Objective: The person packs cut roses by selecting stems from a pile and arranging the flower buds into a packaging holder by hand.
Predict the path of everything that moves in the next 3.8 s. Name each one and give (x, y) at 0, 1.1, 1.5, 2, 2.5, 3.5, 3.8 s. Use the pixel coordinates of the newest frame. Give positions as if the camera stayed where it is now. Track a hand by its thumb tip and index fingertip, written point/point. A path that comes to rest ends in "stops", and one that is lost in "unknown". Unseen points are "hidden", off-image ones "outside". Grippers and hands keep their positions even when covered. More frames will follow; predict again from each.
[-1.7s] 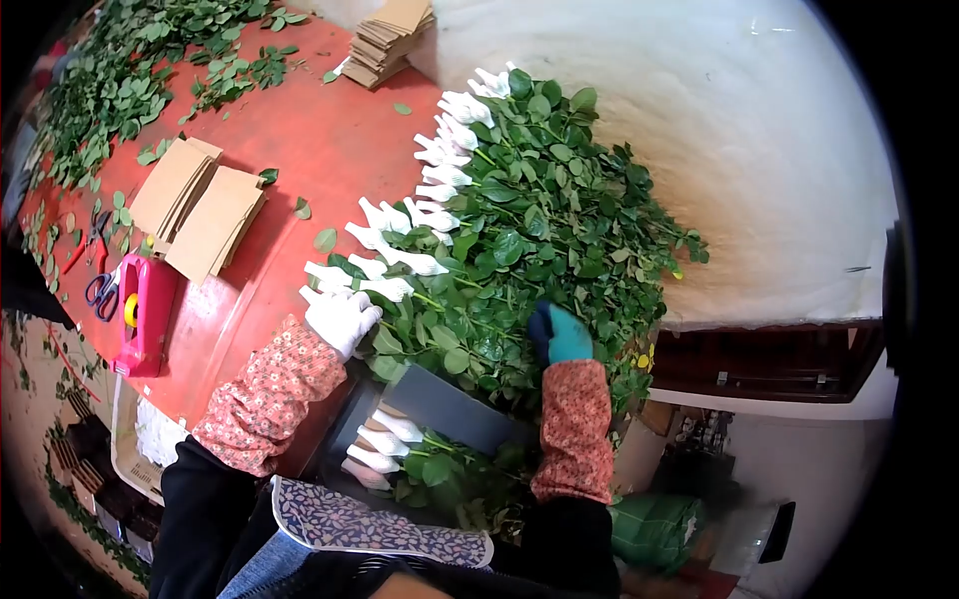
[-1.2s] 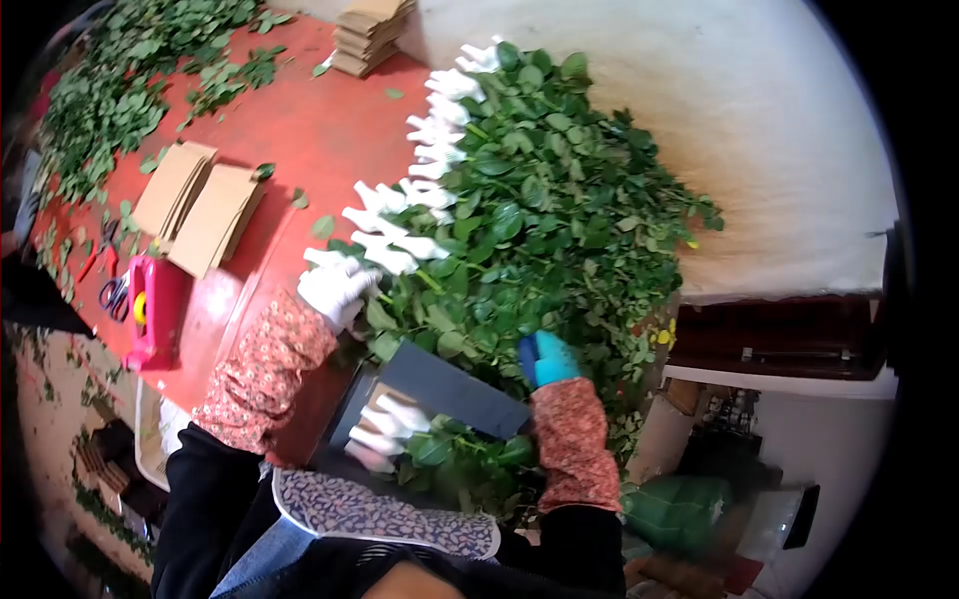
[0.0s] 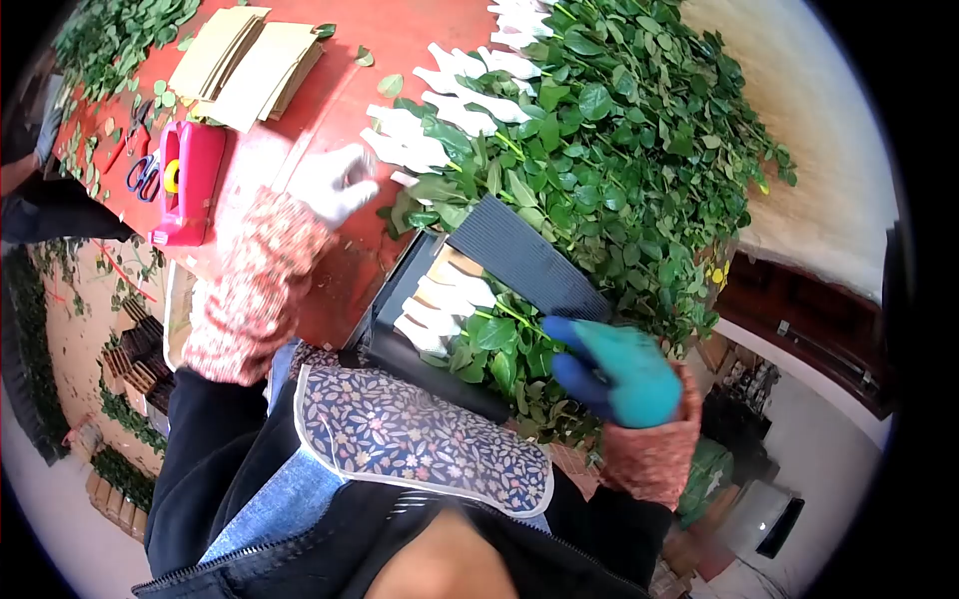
open pale pink rose with leafy stem: hidden hidden hidden hidden hidden (566, 205) (532, 310)
white mesh bud sleeve: hidden hidden hidden hidden (521, 104) (440, 139) (470, 282)
left hand: (374, 200)/(378, 172) (447, 320)/(459, 306) (454, 296)/(467, 289) (453, 327)/(476, 308) (455, 318)/(462, 308) (458, 315)/(471, 286) (470, 323)/(489, 307)
right hand: (572, 357)/(568, 322) (499, 337)/(498, 313) (503, 314)/(504, 287) (485, 307)/(487, 286) (621, 186)/(629, 184) (675, 270)/(685, 266) (591, 342)/(595, 340)

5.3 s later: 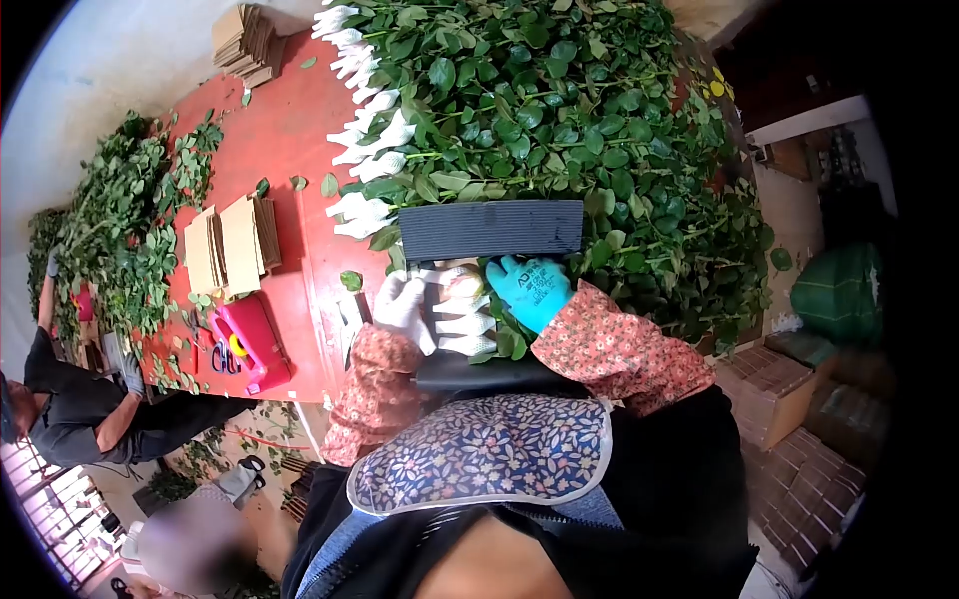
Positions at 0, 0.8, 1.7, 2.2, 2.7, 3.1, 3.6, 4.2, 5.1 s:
open pale pink rose with leafy stem: (470, 283) (471, 288) (475, 289) (467, 289) (467, 289) (467, 289) (467, 289) (487, 295) (546, 252)
white mesh bud sleeve: (465, 325) (465, 325) (370, 343) hidden hidden hidden hidden hidden hidden
white mesh bud sleeve: (468, 346) (468, 346) (468, 346) (468, 346) (466, 344) (309, 429) hidden hidden hidden
left hand: (418, 284)/(418, 277) (445, 314)/(440, 311) (367, 358)/(363, 363) (382, 388)/(372, 372) (425, 347)/(437, 340) (346, 422)/(343, 416) (396, 331)/(399, 313) (453, 335)/(446, 308) (473, 314)/(481, 277)
right hand: (508, 288)/(497, 265) (499, 300)/(493, 286) (500, 320)/(498, 308) (502, 341)/(487, 320) (493, 347)/(510, 337) (494, 349)/(505, 341) (482, 331)/(482, 310) (516, 296)/(502, 271) (579, 266)/(576, 227)

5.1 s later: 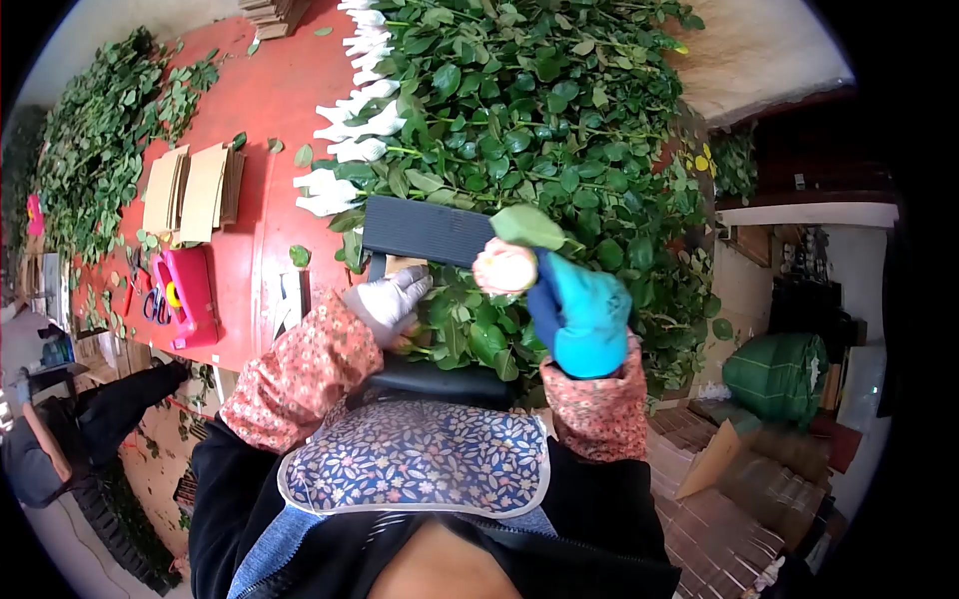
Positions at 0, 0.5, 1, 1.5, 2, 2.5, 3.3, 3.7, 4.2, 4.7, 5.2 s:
open pale pink rose with leafy stem: (506, 268) (452, 283) (445, 283) (439, 278) (439, 275) (440, 268) (438, 262) (463, 275) (796, 385) hidden hidden
left hand: (415, 315)/(432, 281) (432, 314)/(420, 277) (446, 303)/(430, 272) (435, 296)/(426, 274) (434, 292)/(425, 261) (445, 286)/(452, 267) (306, 360)/(309, 350) (283, 373)/(280, 366) (329, 324)/(333, 314) (355, 314)/(362, 307) (378, 333)/(389, 318)
right hand: (534, 289)/(540, 252) (481, 295)/(484, 266) (479, 297)/(477, 268) (471, 293)/(472, 268) (472, 290)/(476, 267) (471, 291)/(473, 263) (477, 282)/(473, 253) (478, 272)/(467, 259) (675, 239)/(644, 231) (777, 439)/(778, 424) (524, 133)/(515, 105)

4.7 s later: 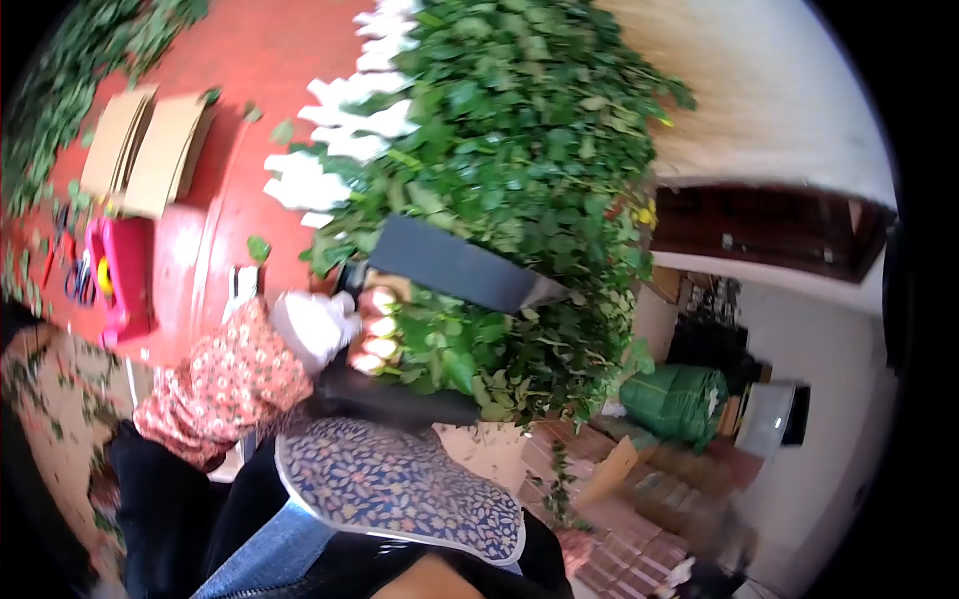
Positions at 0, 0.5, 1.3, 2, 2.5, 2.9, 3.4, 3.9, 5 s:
pale pink rosebud with long leafy stem: hidden (493, 159) (466, 188) (503, 249) (464, 281) (449, 291) (437, 307) (424, 305) (394, 287)
white mesh bud sleeve: hidden (393, 127) (389, 164) (422, 220) (228, 247) (255, 212) stops
left hand: (337, 330)/(344, 323) (380, 361)/(387, 344) (365, 155)/(370, 147) (399, 209)/(423, 194) (263, 288)/(259, 253) (384, 350)/(396, 320) (389, 349)/(398, 325) (385, 351)/(399, 326) (361, 327)/(364, 311)
right hand: (690, 457)/(691, 445) (536, 180)/(537, 152) (552, 233)/(542, 191) (566, 283)/(567, 260) (540, 311)/(537, 297) (516, 313)/(518, 302) (505, 348)/(510, 331) (499, 330)/(496, 311) (419, 319)/(419, 310)

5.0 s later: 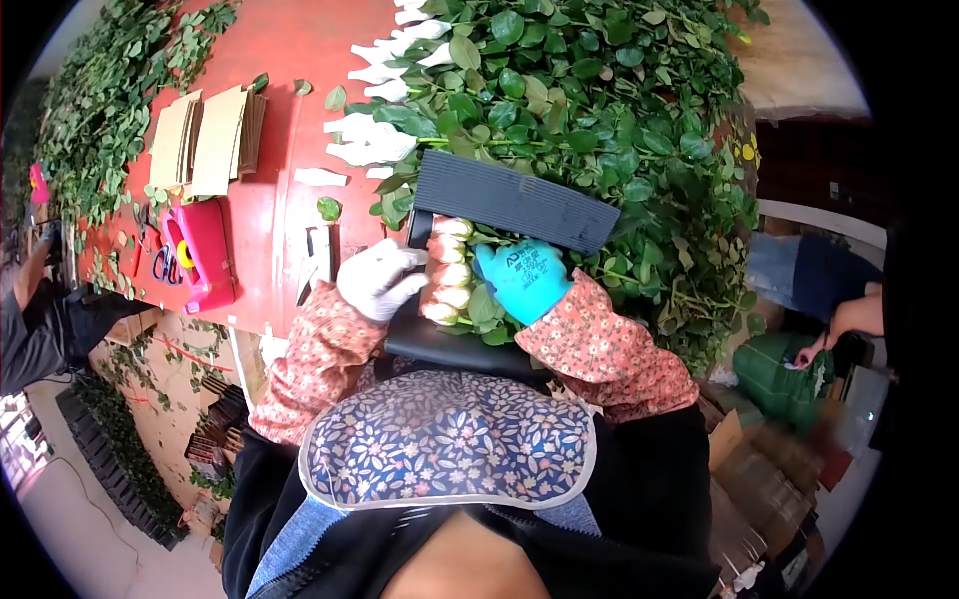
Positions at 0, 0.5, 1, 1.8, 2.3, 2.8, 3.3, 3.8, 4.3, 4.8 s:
left hand: (420, 273)/(421, 257) (443, 251)/(455, 246) (445, 254)/(451, 245) (425, 329)/(441, 313) (427, 323)/(445, 313) (431, 301)/(443, 289) (435, 295)/(443, 288) (433, 312)/(449, 293) (443, 311)/(457, 295) (440, 312)/(460, 290)
right hand: (494, 265)/(495, 256) (485, 278)/(494, 273) (479, 294)/(492, 289) (473, 310)/(485, 295) (463, 300)/(481, 297) (464, 308)/(471, 306) (450, 330)/(462, 312) (475, 310)/(478, 304) (482, 293)/(486, 281) (499, 271)/(497, 263)

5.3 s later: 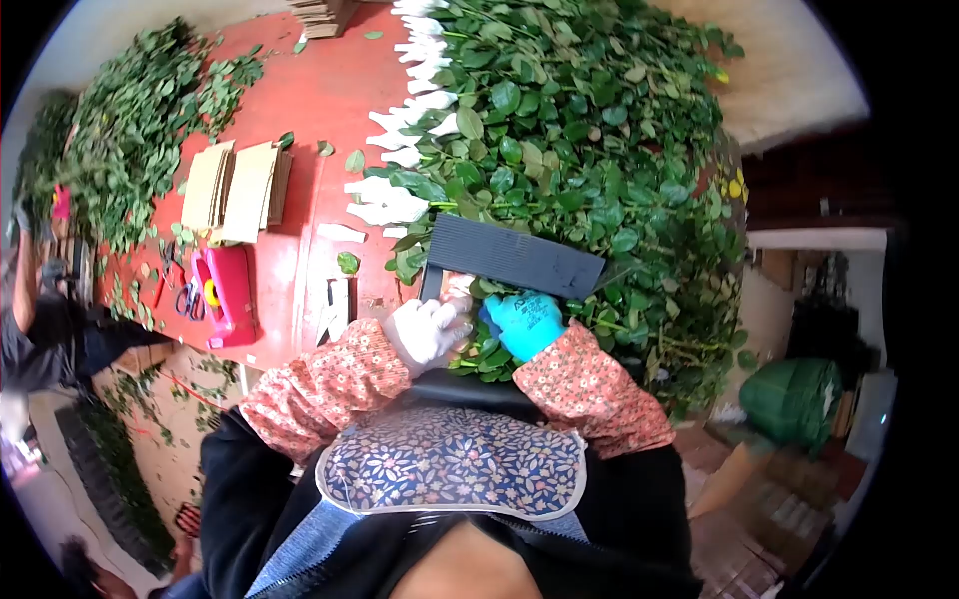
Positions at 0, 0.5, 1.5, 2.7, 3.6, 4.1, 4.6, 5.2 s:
left hand: (450, 350)/(466, 324) (444, 353)/(462, 323) (404, 297)/(415, 290) (480, 294)/(493, 272) (468, 319)/(470, 301) (465, 325)/(470, 303) (461, 345)/(474, 304) (373, 343)/(391, 325)
right hand: (495, 318)/(498, 310) (483, 303)/(479, 272) (474, 293)/(487, 262) (499, 296)/(503, 281) (480, 353)/(491, 338) (477, 350)/(487, 341) (478, 365)/(486, 360) (518, 337)/(516, 321)

